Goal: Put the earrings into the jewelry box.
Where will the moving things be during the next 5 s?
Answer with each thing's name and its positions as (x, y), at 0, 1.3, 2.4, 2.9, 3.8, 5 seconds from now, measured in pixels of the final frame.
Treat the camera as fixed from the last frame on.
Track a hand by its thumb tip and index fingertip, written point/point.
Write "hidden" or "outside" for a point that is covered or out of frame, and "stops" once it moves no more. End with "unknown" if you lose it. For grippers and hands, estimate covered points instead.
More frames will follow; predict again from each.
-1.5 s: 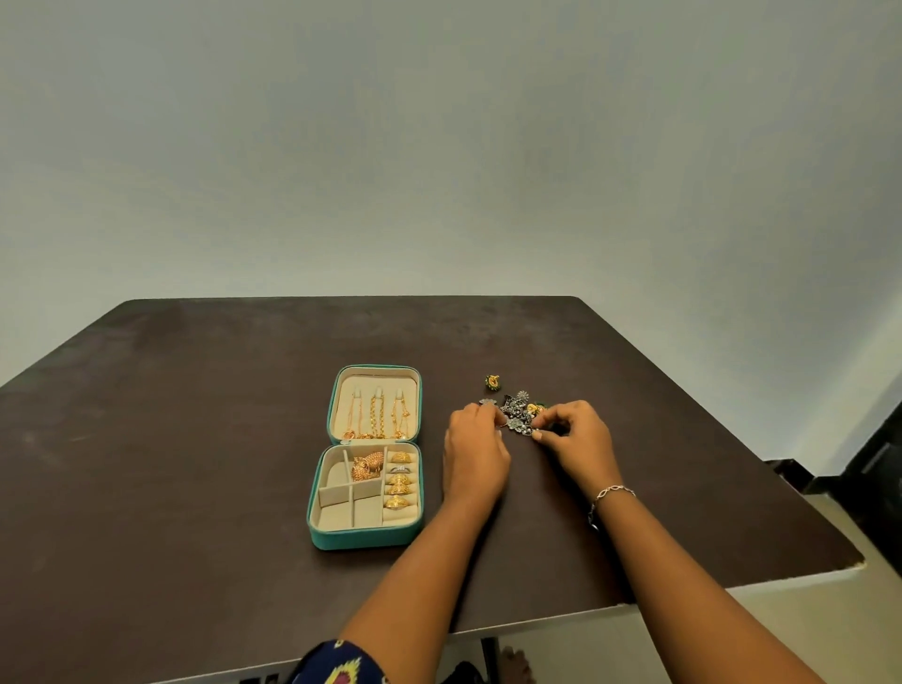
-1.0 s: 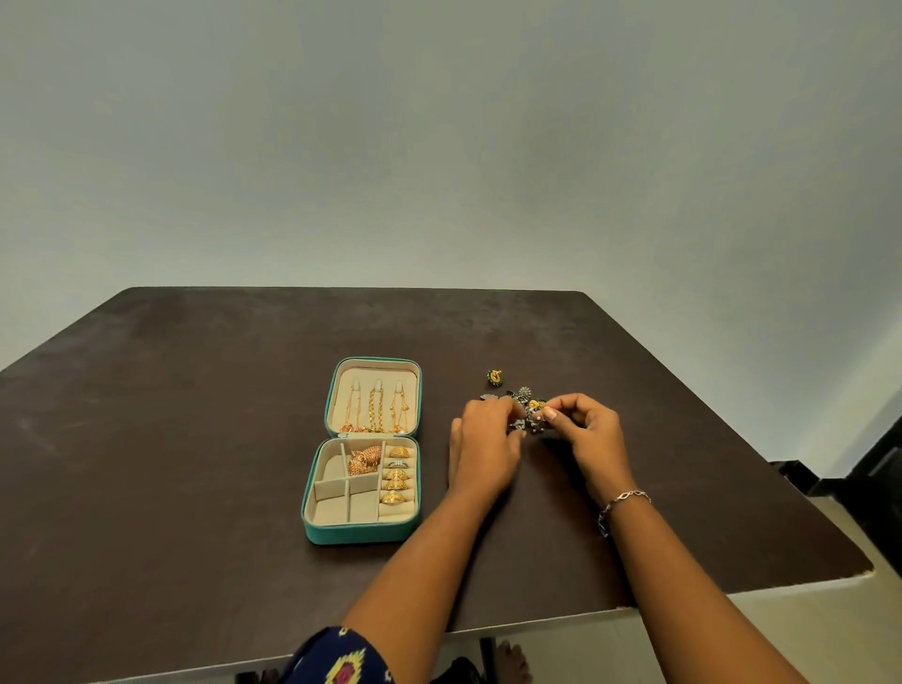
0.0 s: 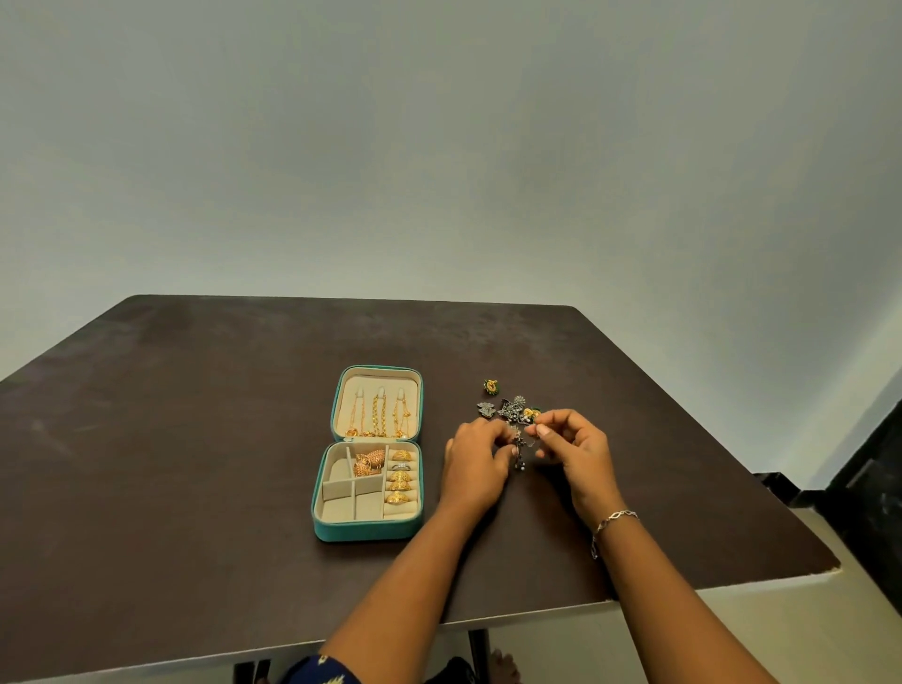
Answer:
dangling bead earring: (526, 441) (518, 448) (535, 432) (547, 452) (509, 473) (439, 462)
dangling bead earring: (517, 454) (507, 456) (489, 436) (497, 439) (492, 476) (348, 433)
left hand: (510, 442)/(509, 439) (506, 439)/(512, 435) (475, 439)/(492, 405) (500, 444)/(508, 427) (503, 455)/(509, 451) (348, 422)/(356, 397)
right hand: (538, 429)/(536, 425) (520, 436)/(517, 441) (540, 418)/(538, 420) (554, 437)/(553, 437) (522, 457)/(513, 449) (458, 417)/(443, 416)

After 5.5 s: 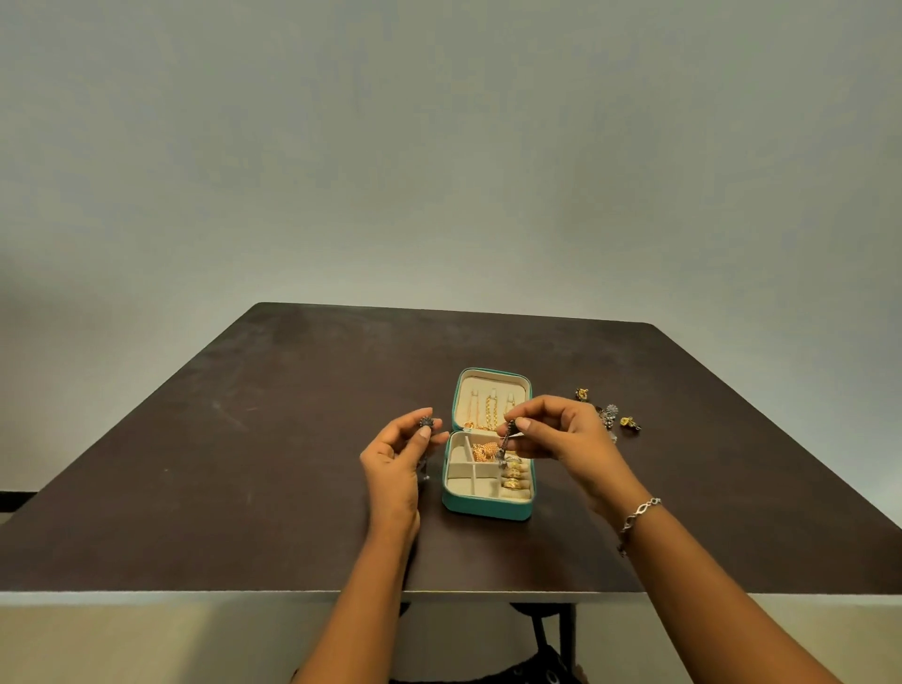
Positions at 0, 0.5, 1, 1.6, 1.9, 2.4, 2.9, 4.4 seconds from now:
dangling bead earring: (505, 443) (488, 477) (485, 487) stops
dangling bead earring: (424, 444) (423, 453) (426, 456) (481, 442) (488, 450) (494, 471) (486, 486) (484, 485)
left hand: (426, 430)/(430, 410) (423, 439)/(427, 418) (426, 439)/(429, 418) (487, 425)/(463, 394) (483, 427)/(469, 402) (431, 440)/(443, 443) (435, 450)/(445, 448) (605, 451)/(608, 445)
right hand: (518, 423)/(504, 419) (494, 451)/(482, 450) (484, 465)/(476, 469) (475, 422)/(467, 414) (486, 417)/(482, 419) (488, 441)/(483, 441) (486, 471)/(479, 473) (626, 426)/(632, 414)

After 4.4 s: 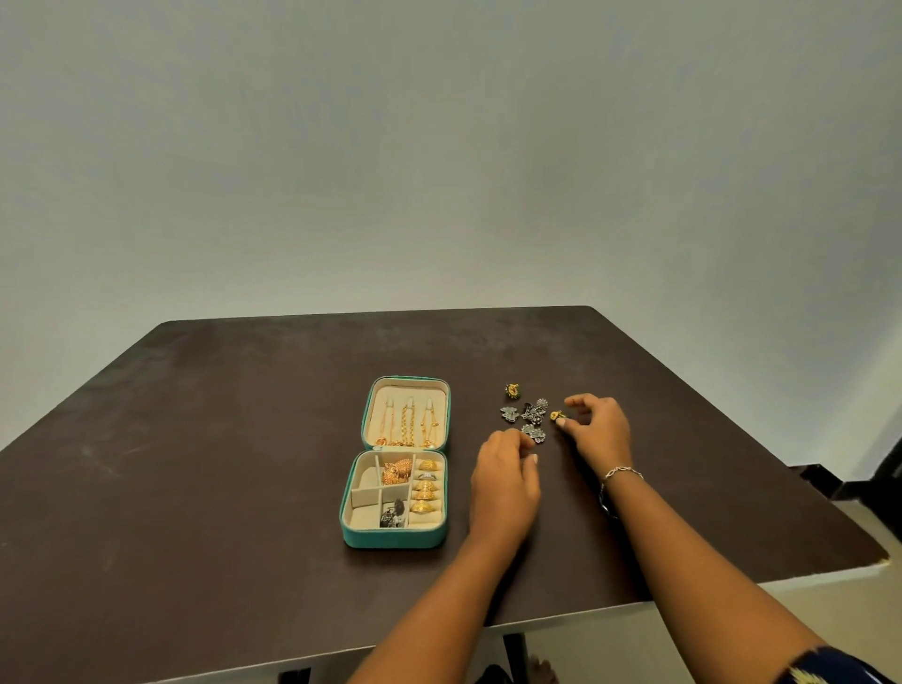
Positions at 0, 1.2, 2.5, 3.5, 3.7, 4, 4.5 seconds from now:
gold and green earring: (558, 417) (562, 414) (559, 453) (537, 454) (544, 460) (546, 466) (539, 470)
gold and green earring: (512, 391) (517, 388) hidden (522, 456) (514, 455) (512, 455) (509, 466)
left hand: (528, 454)/(531, 447) (524, 388)/(512, 379) (524, 473)/(545, 461) (514, 458)/(517, 452) (512, 460)/(511, 437) (512, 456)/(518, 444) (531, 465)/(528, 457)
right hand: (556, 421)/(563, 406) (560, 413)/(549, 403) (545, 455)/(535, 442) (536, 456)/(527, 430) (545, 460)/(537, 444) (549, 459)/(543, 450) (541, 462)/(532, 452)

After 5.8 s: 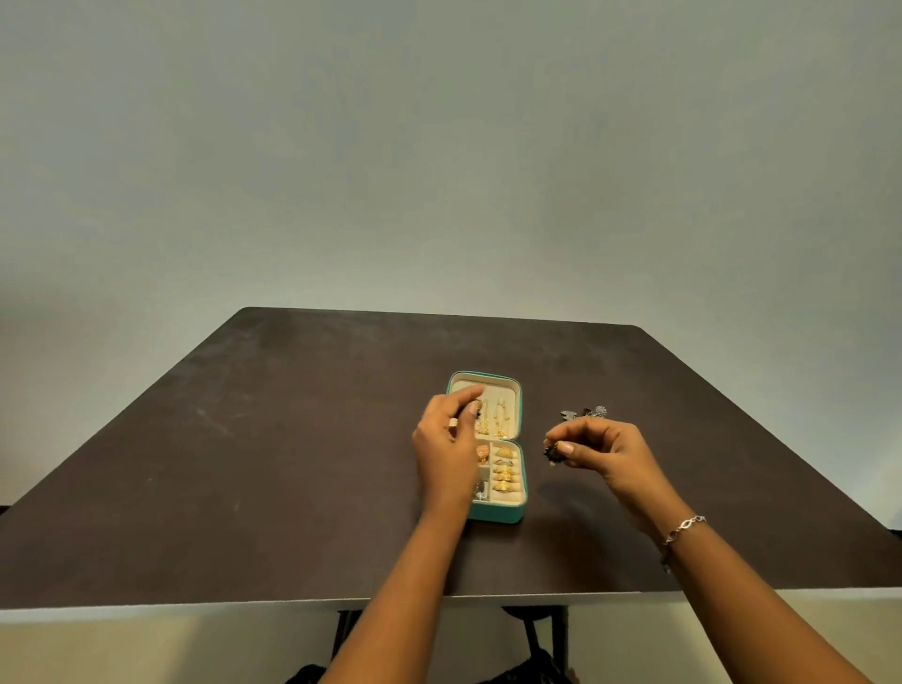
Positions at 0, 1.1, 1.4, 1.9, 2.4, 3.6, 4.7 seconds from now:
gold and green earring: (552, 453) (447, 452) (448, 453) stops
gold and green earring: (475, 413) (419, 444) (418, 444) (418, 445) (417, 444) (453, 444) (446, 453)
left hand: (471, 401)/(484, 384) (429, 448)/(422, 414) (429, 449)/(423, 416) (430, 450)/(424, 417) (415, 446)/(422, 420) (419, 443)/(418, 413) (429, 444)/(426, 416)
right hand: (558, 446)/(547, 438) (444, 447)/(439, 445) (446, 445)/(438, 443) (448, 448)/(438, 446) (448, 434)/(441, 431) (465, 433)/(453, 436) (469, 465)/(459, 457)

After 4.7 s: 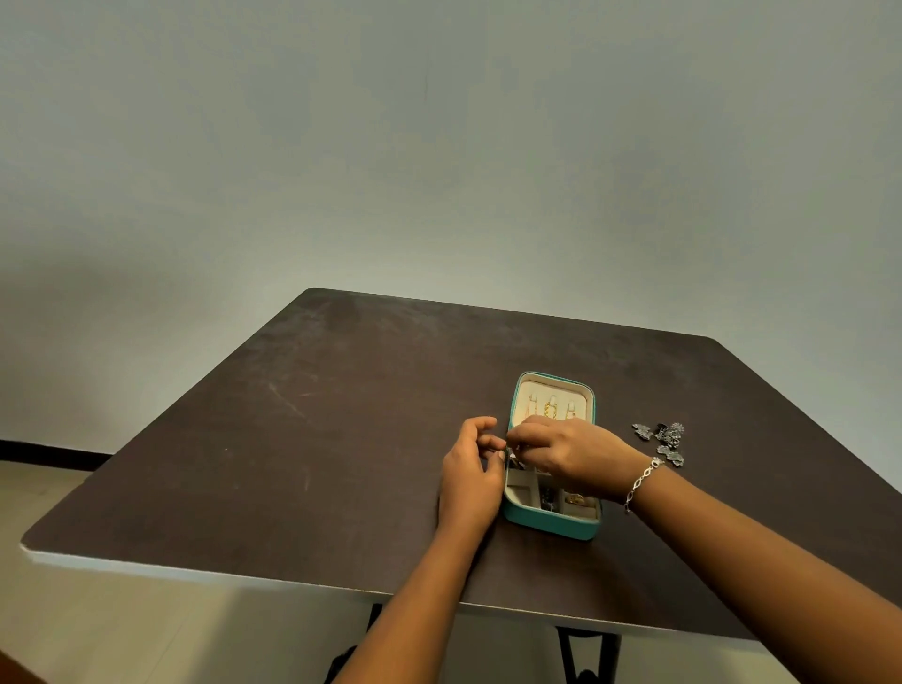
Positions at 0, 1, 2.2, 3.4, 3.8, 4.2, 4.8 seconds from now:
ornate silver earring: (671, 456) (671, 456) (671, 456) (696, 455) (701, 475) (706, 480) (697, 495)
ornate silver earring: (643, 432) (643, 432) (643, 432) (654, 452) (659, 456) (666, 472) (676, 497)
left hand: (498, 446)/(497, 417) (488, 438)/(492, 419) (653, 451)/(660, 441) (649, 450)/(654, 435) (655, 454)/(659, 458) (672, 461)/(676, 465) (690, 478)/(695, 467)
right hand: (537, 472)/(528, 463) (571, 478)/(544, 469) (678, 451)/(676, 450) (698, 447)/(700, 449) (700, 468)/(711, 465) (707, 475)/(712, 470) (685, 483)/(694, 478)

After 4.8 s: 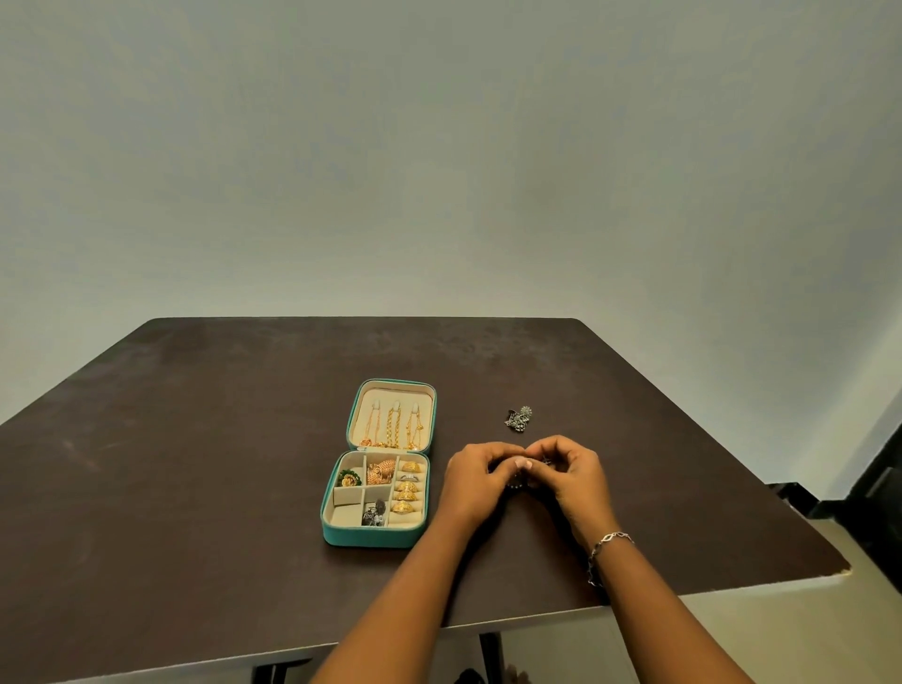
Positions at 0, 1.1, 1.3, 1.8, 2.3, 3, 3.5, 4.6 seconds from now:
ornate silver earring: (523, 475) (510, 450) (481, 462) (340, 486) (340, 508) stops
ornate silver earring: (514, 479) (508, 484) (417, 451) (310, 477) (314, 483) (326, 480) (344, 497) (347, 508)
left hand: (521, 458)/(527, 447) (503, 482)/(519, 463) (415, 452)/(427, 433) (300, 477)/(310, 456) (304, 476)/(309, 464) (320, 474)/(303, 435) (306, 470)/(302, 444) (299, 466)/(308, 443)
right hand: (518, 464)/(523, 458) (511, 451)/(505, 444) (490, 453)/(481, 448) (351, 478)/(343, 475) (345, 489)/(339, 484) (326, 469)/(318, 464) (351, 481)/(347, 488) (498, 455)/(499, 455)

